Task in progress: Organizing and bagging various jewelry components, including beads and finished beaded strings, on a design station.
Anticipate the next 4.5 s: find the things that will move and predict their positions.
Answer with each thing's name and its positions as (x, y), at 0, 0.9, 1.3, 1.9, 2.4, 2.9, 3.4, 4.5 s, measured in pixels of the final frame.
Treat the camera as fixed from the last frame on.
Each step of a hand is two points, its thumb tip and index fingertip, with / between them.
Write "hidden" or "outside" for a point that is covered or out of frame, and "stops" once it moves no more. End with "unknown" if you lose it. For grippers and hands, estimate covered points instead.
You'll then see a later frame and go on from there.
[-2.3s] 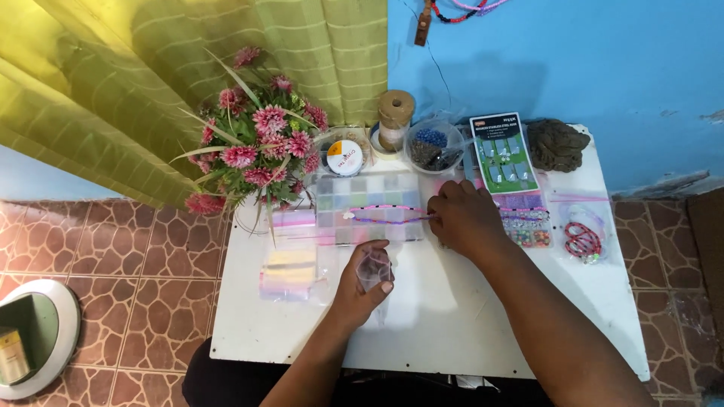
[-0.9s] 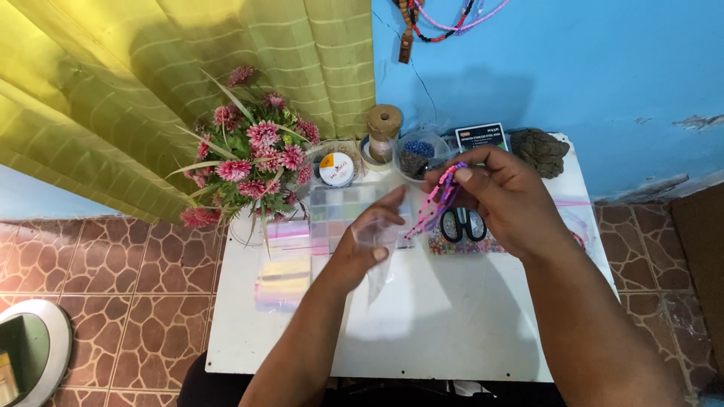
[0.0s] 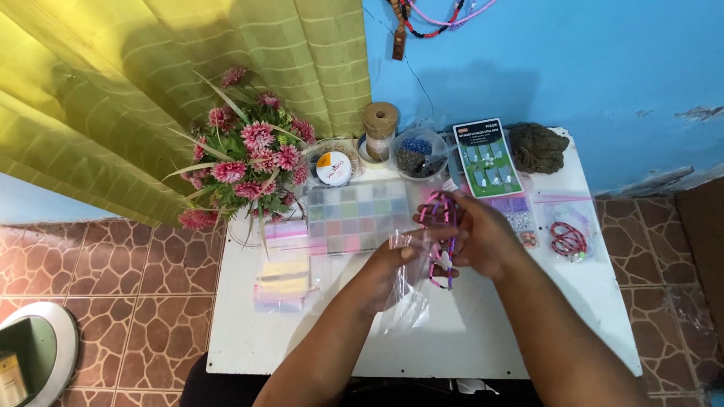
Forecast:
pink and purple beaded necklace: (441, 232) (442, 239) (455, 214) (441, 191) (428, 212) (435, 219) (440, 232) (439, 216)
small clear zip bag: (407, 280) (417, 282) (409, 271) (425, 239) (427, 239) (427, 233) (432, 266) (434, 247)
left hand: (417, 248)/(453, 228) (424, 264)/(454, 243) (424, 266)/(432, 234) (456, 248)/(422, 215) (461, 249)/(418, 220) (448, 250)/(415, 219) (427, 240)/(415, 226) (425, 229)/(425, 199)
right hand: (456, 190)/(432, 193) (457, 212)/(427, 206) (483, 195)/(449, 176) (483, 176)/(446, 139) (438, 214)/(424, 168) (437, 250)/(415, 216) (440, 249)/(420, 227) (451, 237)/(425, 214)

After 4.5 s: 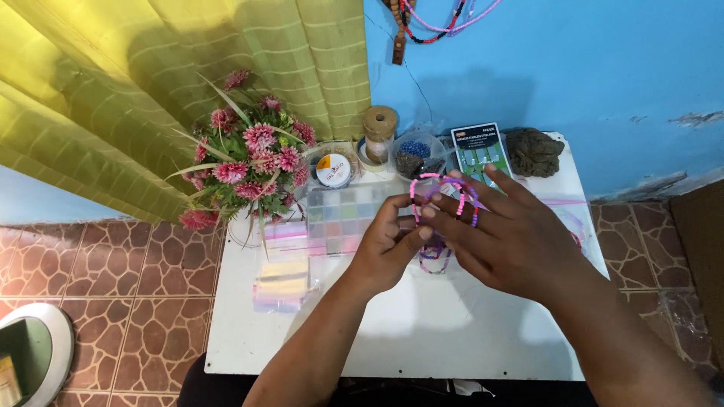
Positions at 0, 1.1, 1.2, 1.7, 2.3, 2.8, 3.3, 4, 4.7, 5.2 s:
pink and purple beaded necklace: (439, 217) (444, 211) (440, 207) (447, 196) (439, 199) (443, 206) (452, 217) (446, 210) (454, 220) (423, 291)
small clear zip bag: (434, 246) (447, 227) (450, 219) (452, 219) (452, 212) (452, 228) (456, 232) (455, 228) (456, 229) (423, 294)
left hand: (425, 229)/(425, 200) (434, 214)/(442, 195) (432, 215)/(441, 194) (435, 218)/(441, 190) (433, 205)/(438, 169) (436, 208)/(446, 195) (437, 211)/(437, 192) (444, 213)/(451, 197) (446, 211)/(455, 185) (440, 226)/(442, 216)
right hand: (450, 237)/(425, 214) (482, 212)/(470, 170) (487, 207)/(480, 176) (473, 211)/(454, 208) (473, 212)/(473, 182) (480, 202)/(464, 206) (484, 208)/(468, 209) (485, 204)/(466, 204) (486, 201)/(468, 201) (463, 211)/(449, 205)

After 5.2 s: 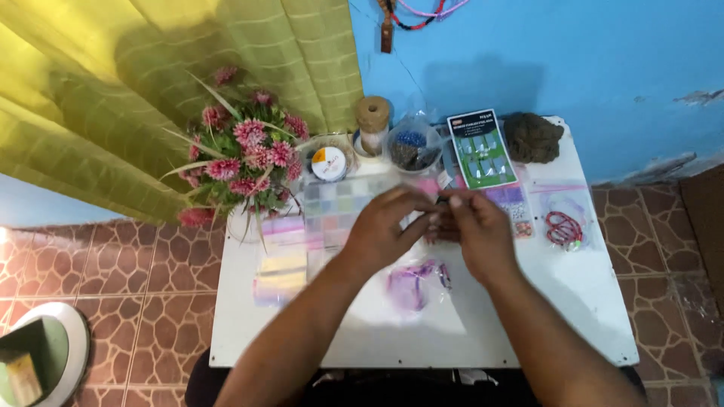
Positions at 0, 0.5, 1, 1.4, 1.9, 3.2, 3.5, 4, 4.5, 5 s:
pink and purple beaded necklace: (416, 283) (410, 279) (413, 282) (413, 276) (426, 204) (427, 208) (425, 213) (426, 218) (424, 216) (421, 209)
small clear zip bag: (416, 285) (414, 276) (416, 280) (414, 274) (424, 206) (427, 205) (426, 210) (427, 208) (424, 207) (423, 202)
left hand: (433, 216)/(434, 207) (395, 263)/(400, 260) (377, 308)/(399, 284) (395, 282)/(401, 275) (412, 196)/(421, 179) (395, 192)/(425, 182) (404, 192)/(437, 181) (399, 191)/(437, 179) (398, 190)/(435, 177) (392, 186)/(427, 176)
right hand: (458, 201)/(443, 195) (388, 335)/(378, 311) (408, 308)/(393, 290) (408, 307)/(407, 296) (450, 196)/(454, 181) (450, 170)/(446, 157) (443, 178)/(440, 172) (444, 177)/(439, 180) (456, 166)/(458, 182) (456, 183)/(455, 173)

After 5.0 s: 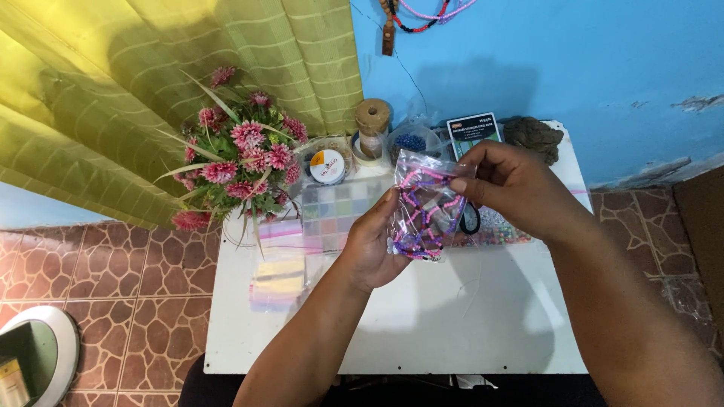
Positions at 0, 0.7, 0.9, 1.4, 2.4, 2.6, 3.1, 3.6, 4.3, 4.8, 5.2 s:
pink and purple beaded necklace: (425, 215) (430, 217) (432, 221) (433, 226) (432, 238) (435, 237) (435, 233) (442, 238) (421, 225) stops
small clear zip bag: (428, 207) (431, 208) (434, 213) (431, 218) (434, 231) (435, 227) (434, 225) (443, 230) (421, 219) stops
left hand: (394, 190)/(429, 179) (411, 194)/(435, 186) (414, 183)/(434, 192) (416, 177)/(430, 191) (438, 204)/(433, 202) (430, 202)/(426, 203) (407, 197)/(411, 202) (441, 249)/(441, 225) (414, 236)/(415, 214) (422, 244)/(418, 219) (422, 239)/(417, 215)
right hand: (458, 187)/(457, 177) (457, 196)/(458, 189) (455, 201)/(447, 179) (460, 186)/(462, 191) (446, 204)/(445, 212) (450, 200)/(450, 210) (455, 192)/(454, 201) (455, 191)/(453, 189) (444, 223)/(452, 193) (432, 227)/(449, 189) (433, 230)/(451, 183)

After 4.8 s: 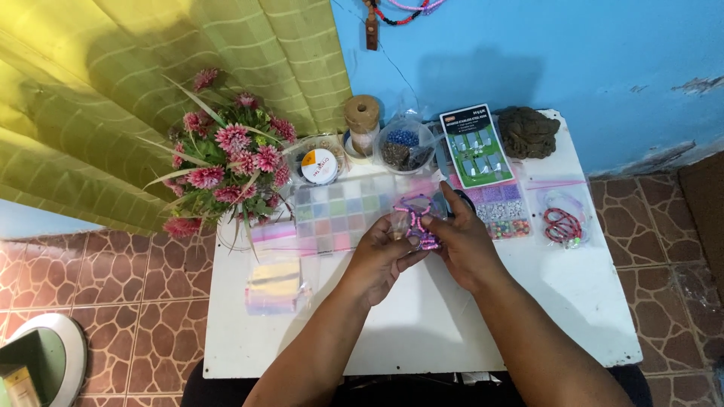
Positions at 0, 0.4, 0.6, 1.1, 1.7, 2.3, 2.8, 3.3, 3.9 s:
pink and purple beaded necklace: (416, 223) (418, 218) (421, 217) (444, 208) (556, 201) (574, 206) (560, 206) stops
small clear zip bag: (416, 217) (418, 212) (421, 212) (443, 203) (555, 198) (572, 203) (560, 203) stops
left hand: (415, 242)/(411, 216) (415, 236)/(409, 211) (420, 239)/(414, 209) (425, 214)/(432, 192) (558, 201)/(545, 181) (581, 208)/(538, 192) (563, 232)/(540, 202) (435, 224)/(425, 182) (393, 204)/(388, 179)
right hand: (425, 223)/(442, 184) (426, 226)/(444, 178) (436, 222)/(446, 176) (468, 205)/(472, 166) (584, 195)/(589, 161) (580, 202)/(603, 170) (551, 220)/(554, 186) (543, 221)/(545, 192) (542, 221)/(548, 192)

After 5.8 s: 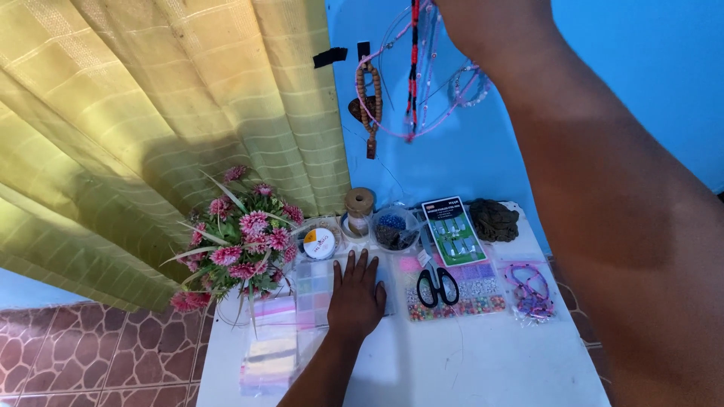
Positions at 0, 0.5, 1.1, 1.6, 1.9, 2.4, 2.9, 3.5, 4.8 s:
red and black beaded necklace: hidden (431, 78) (457, 251) (424, 300) (408, 313) (400, 367) (409, 366) (403, 359) (400, 362)
left hand: (382, 284)/(376, 258) (380, 282)/(377, 258) (374, 266)/(373, 245) (367, 282)/(376, 293) (334, 285)/(345, 299) (354, 334)/(361, 329) (365, 365)/(375, 359) (344, 373)/(345, 364) (295, 376)/(295, 371)

